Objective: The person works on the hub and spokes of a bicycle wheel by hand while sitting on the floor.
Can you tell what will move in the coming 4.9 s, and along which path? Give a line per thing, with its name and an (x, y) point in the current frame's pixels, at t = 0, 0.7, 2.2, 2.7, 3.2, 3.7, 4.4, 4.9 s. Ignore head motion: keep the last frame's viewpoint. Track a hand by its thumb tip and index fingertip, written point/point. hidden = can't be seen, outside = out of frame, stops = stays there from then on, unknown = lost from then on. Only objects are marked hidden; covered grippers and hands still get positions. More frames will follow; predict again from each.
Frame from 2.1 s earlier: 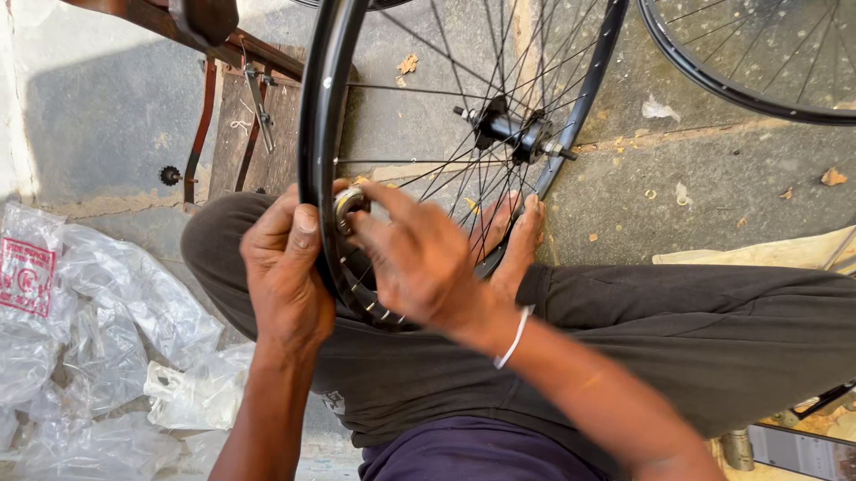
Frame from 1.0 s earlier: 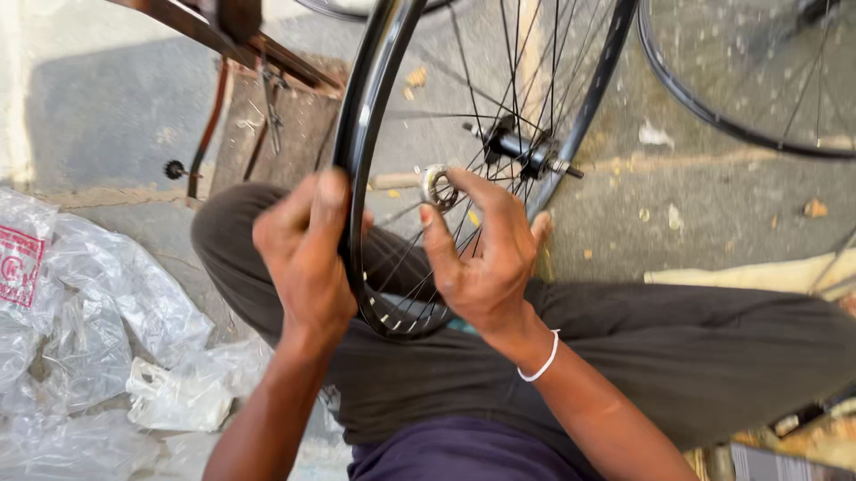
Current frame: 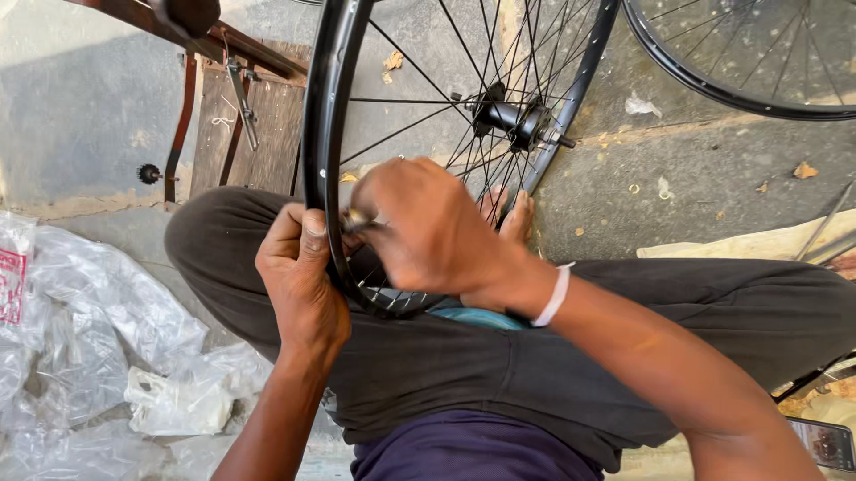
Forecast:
black spoked bicycle wheel: (506, 116) (515, 127) (499, 134) (496, 128) (506, 128) (499, 127) stops
round metal spoke wrench: (357, 219) (369, 228) (330, 199) (326, 196) (342, 192) (328, 185) (341, 183) (340, 178)
left hand: (312, 212)/(326, 223) (323, 223)/(336, 223) (281, 193)/(300, 192) (277, 192)/(296, 196) (295, 193)/(315, 176) (288, 184)/(312, 168) (299, 182)/(314, 168) (297, 183)/(323, 172)
right hand: (367, 226)/(360, 210) (371, 228)/(372, 212) (324, 206)/(309, 164) (345, 219)/(327, 182) (345, 196)/(354, 173) (339, 202)/(349, 185) (348, 184)/(356, 177) (347, 193)/(363, 188)

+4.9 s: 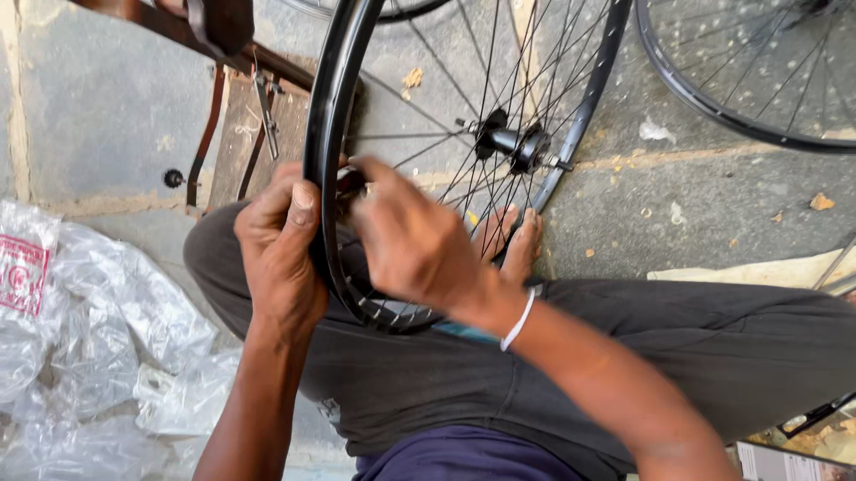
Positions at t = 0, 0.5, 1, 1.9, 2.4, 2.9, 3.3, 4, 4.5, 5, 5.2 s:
black spoked bicycle wheel: (506, 140) (507, 138) (510, 125) (513, 138) (506, 137) (510, 144) (522, 140) stops
round metal spoke wrench: (350, 184) (352, 189) (348, 176) (413, 171) (358, 202) (375, 219) (377, 214) (389, 205) (390, 219) (387, 207) (391, 204)
left hand: (308, 188)/(334, 179) (314, 187)/(333, 187) (314, 187)/(337, 183) (320, 190)/(353, 219) (319, 207)/(336, 216) (342, 215)/(358, 201) (345, 209)/(359, 209) (346, 207)/(358, 213) (349, 217)/(359, 217) (350, 206)/(362, 200) (354, 206)/(359, 196)
right hand: (357, 199)/(372, 195) (391, 211)/(374, 178) (363, 204)/(359, 167) (408, 198)/(428, 159) (361, 230)/(353, 181) (384, 227)/(392, 210) (379, 226)/(390, 210) (374, 242)/(373, 177) (384, 220)/(391, 207) (393, 240)/(401, 193) (402, 210)/(400, 205)

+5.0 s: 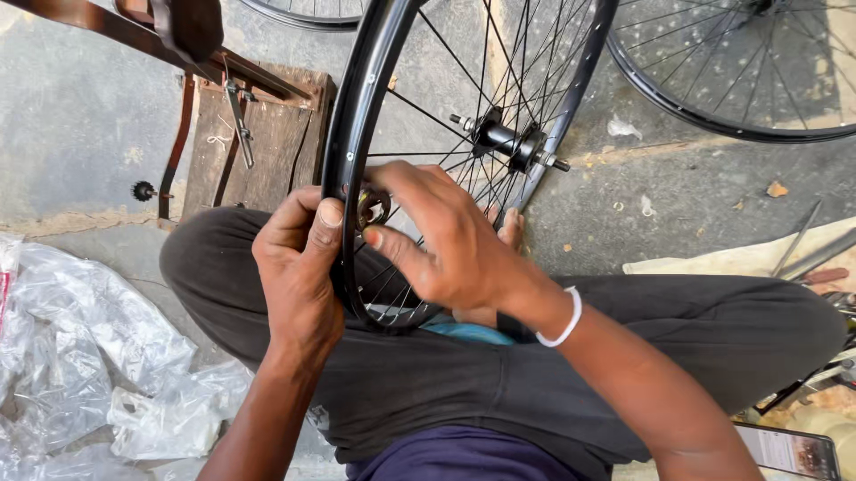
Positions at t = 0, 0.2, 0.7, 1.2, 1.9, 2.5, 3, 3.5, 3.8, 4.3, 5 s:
round metal spoke wrench: (372, 206) (374, 203) (374, 207) (366, 211) (356, 232) (401, 218) (370, 234) stops
left hand: (335, 206)/(346, 200) (339, 206)/(342, 196) (332, 207)/(338, 202) (309, 167)/(334, 203) (321, 238)/(328, 241) (317, 178)/(327, 219) (330, 228)/(338, 244) (330, 234)/(344, 238) (333, 231)/(341, 243) (331, 224)/(339, 237) (333, 227)/(348, 230)
right hand: (379, 238)/(385, 192) (385, 209)/(384, 204) (363, 246)/(360, 179) (378, 230)/(383, 208) (359, 261)/(354, 217) (399, 236)/(417, 212) (368, 272)/(343, 226) (375, 261)/(375, 235) (371, 241)/(372, 227) (370, 233)/(372, 210) (372, 246)/(377, 230)

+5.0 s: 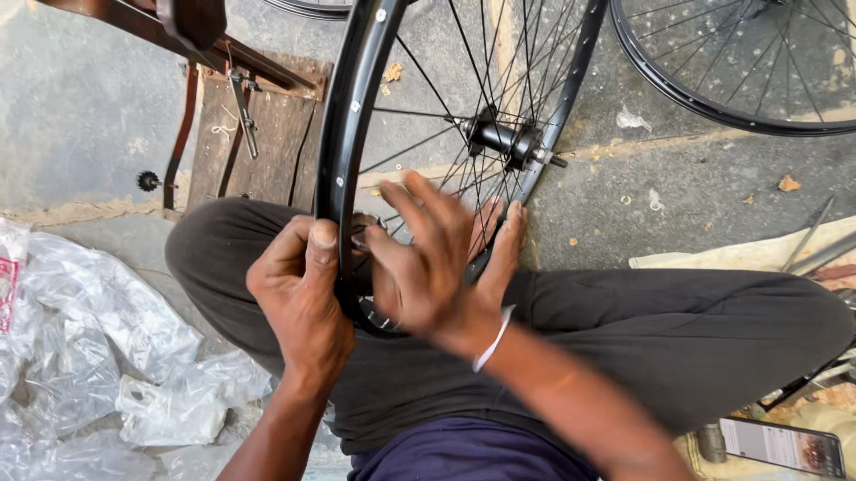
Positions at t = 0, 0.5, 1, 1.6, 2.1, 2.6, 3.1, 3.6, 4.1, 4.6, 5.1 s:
round metal spoke wrench: (362, 234) (355, 242) (382, 187) (348, 228) (352, 214) (368, 221) (379, 174) (368, 227) (377, 226) (401, 178) (371, 212)
left hand: (329, 226)/(345, 227) (293, 190)/(309, 234) (302, 220)/(310, 239) (303, 219)/(314, 217) (314, 220)/(327, 217) (323, 229)/(335, 224) (288, 148)/(330, 188) (326, 230)/(337, 231) (339, 231)/(348, 225) (308, 178)/(321, 224) (329, 216)/(335, 212)
right hand: (370, 245)/(374, 229) (351, 246)/(355, 217) (377, 211)/(387, 170) (341, 222)/(355, 201) (370, 220)/(364, 205) (368, 242)/(355, 192) (382, 208)/(387, 179) (383, 268)/(351, 202) (378, 224)/(382, 215) (387, 205)/(404, 166) (375, 221)/(378, 195)

